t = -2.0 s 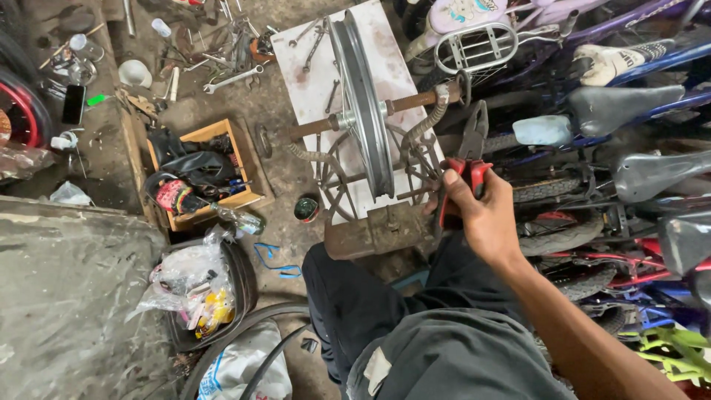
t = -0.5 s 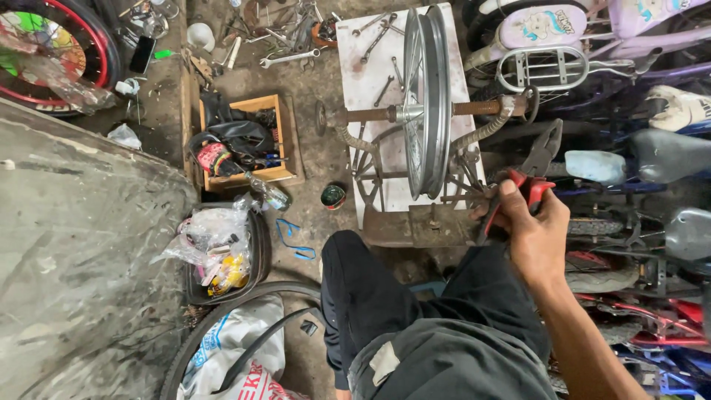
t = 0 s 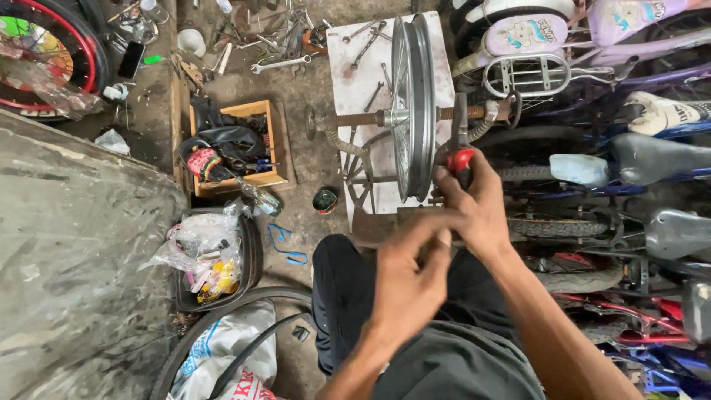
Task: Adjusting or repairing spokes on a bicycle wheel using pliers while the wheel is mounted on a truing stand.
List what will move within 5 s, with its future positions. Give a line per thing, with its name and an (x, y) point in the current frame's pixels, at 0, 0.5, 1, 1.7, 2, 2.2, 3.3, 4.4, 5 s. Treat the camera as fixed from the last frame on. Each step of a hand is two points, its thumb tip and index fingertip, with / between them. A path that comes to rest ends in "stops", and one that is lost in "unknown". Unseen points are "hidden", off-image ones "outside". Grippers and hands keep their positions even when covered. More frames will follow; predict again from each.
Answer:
red-handled pliers: (461, 150) (478, 159) (476, 156) stops
left hand: (447, 237)/(464, 221) (411, 150)/(405, 129) (406, 139)/(400, 123) (411, 146)/(403, 127) (407, 187)/(402, 174) (412, 191)/(401, 170) (416, 111)/(399, 96) (419, 176)/(405, 167) (420, 180)/(402, 155)
right hand: (442, 173)/(445, 167) (458, 169)/(460, 171) (456, 169)/(458, 168) stops

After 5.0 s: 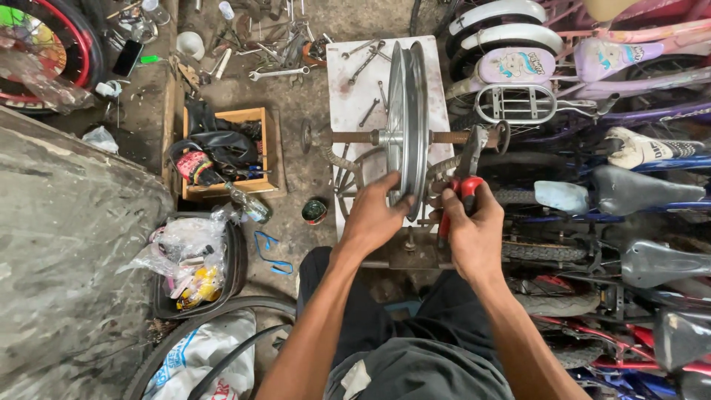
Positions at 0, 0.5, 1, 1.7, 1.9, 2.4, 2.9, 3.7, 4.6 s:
black rubber rim strip: hidden hidden hidden hidden hidden hidden (412, 149) (407, 212) (410, 297)
left hand: (413, 197)/(397, 172) (414, 179)/(392, 146) (417, 113)/(398, 100) (414, 135)/(394, 102) (414, 154)/(394, 111) (414, 159)/(411, 119) (407, 164)/(406, 157) (403, 222)/(406, 216) (359, 347)/(354, 354)

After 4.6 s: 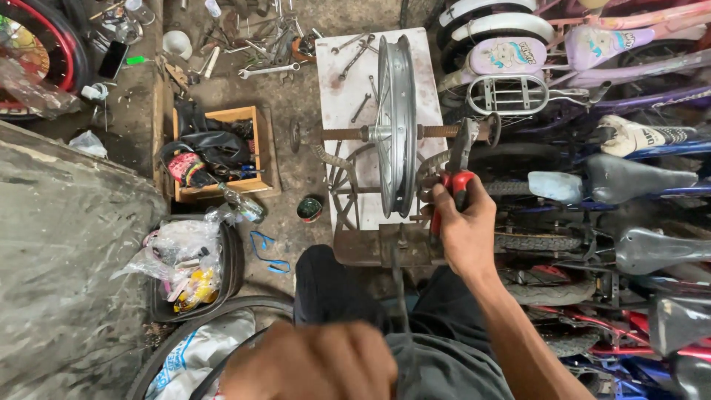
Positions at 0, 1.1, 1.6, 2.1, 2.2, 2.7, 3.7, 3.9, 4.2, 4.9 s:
black rubber rim strip: (401, 298) hidden hidden hidden hidden hidden (348, 268) (346, 267) stops
left hand: (350, 352)/(345, 359) (402, 174)/(399, 141) (395, 181)/(400, 148) (399, 173)/(400, 139) (398, 173)/(401, 139) (399, 183)/(399, 160) (416, 188)/(404, 166) (412, 183)/(405, 170) (405, 195)/(405, 188) (407, 191)/(405, 175)

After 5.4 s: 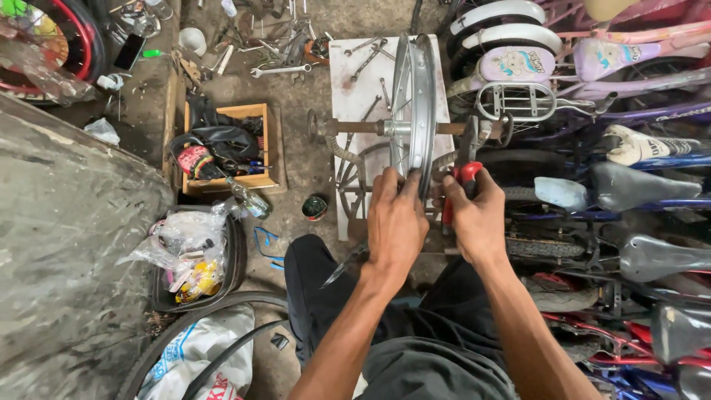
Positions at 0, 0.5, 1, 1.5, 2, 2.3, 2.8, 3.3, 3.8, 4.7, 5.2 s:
red-handled pliers: (465, 168) (461, 169) (461, 171) (461, 171) (462, 172) (444, 169) (479, 113) (477, 182) stops
black rubber rim strip: (350, 259) (349, 261) (347, 263) (349, 262) (344, 257) (342, 242) (344, 243) (348, 238) (352, 215) (349, 217) (425, 116)
left hand: (414, 202)/(415, 172) (411, 199)/(414, 176) (414, 198)/(416, 177) (408, 207)/(413, 185) (414, 206)/(416, 193) (410, 187)/(409, 179) (407, 183)/(405, 161) (423, 167)/(420, 131) (420, 171)/(422, 155) (416, 197)/(417, 191) (422, 96)/(427, 96)
right hand: (446, 179)/(446, 177) (442, 180)/(443, 178) (444, 184)/(445, 183) (444, 184)/(446, 183) (438, 188)/(443, 183) (427, 187)/(436, 184) (459, 130)/(456, 124) (459, 193)/(463, 192) (458, 192)/(460, 188) (457, 193)/(458, 192) (460, 191)/(463, 186)

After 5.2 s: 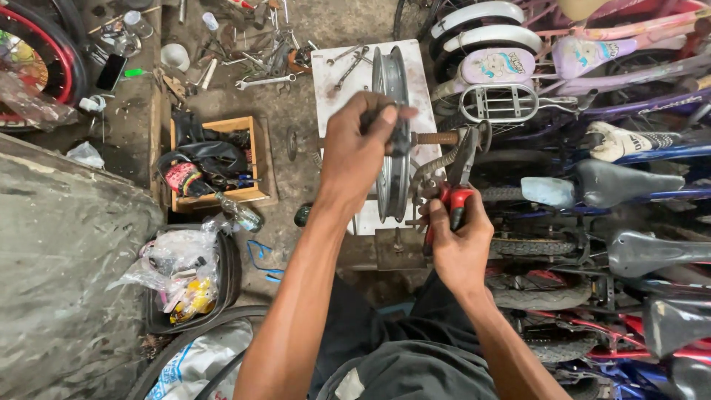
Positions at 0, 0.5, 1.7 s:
black rubber rim strip: (397, 131) (392, 261) (255, 220)
left hand: (392, 112)/(398, 111) (398, 246)/(400, 245) (229, 230)/(229, 222)

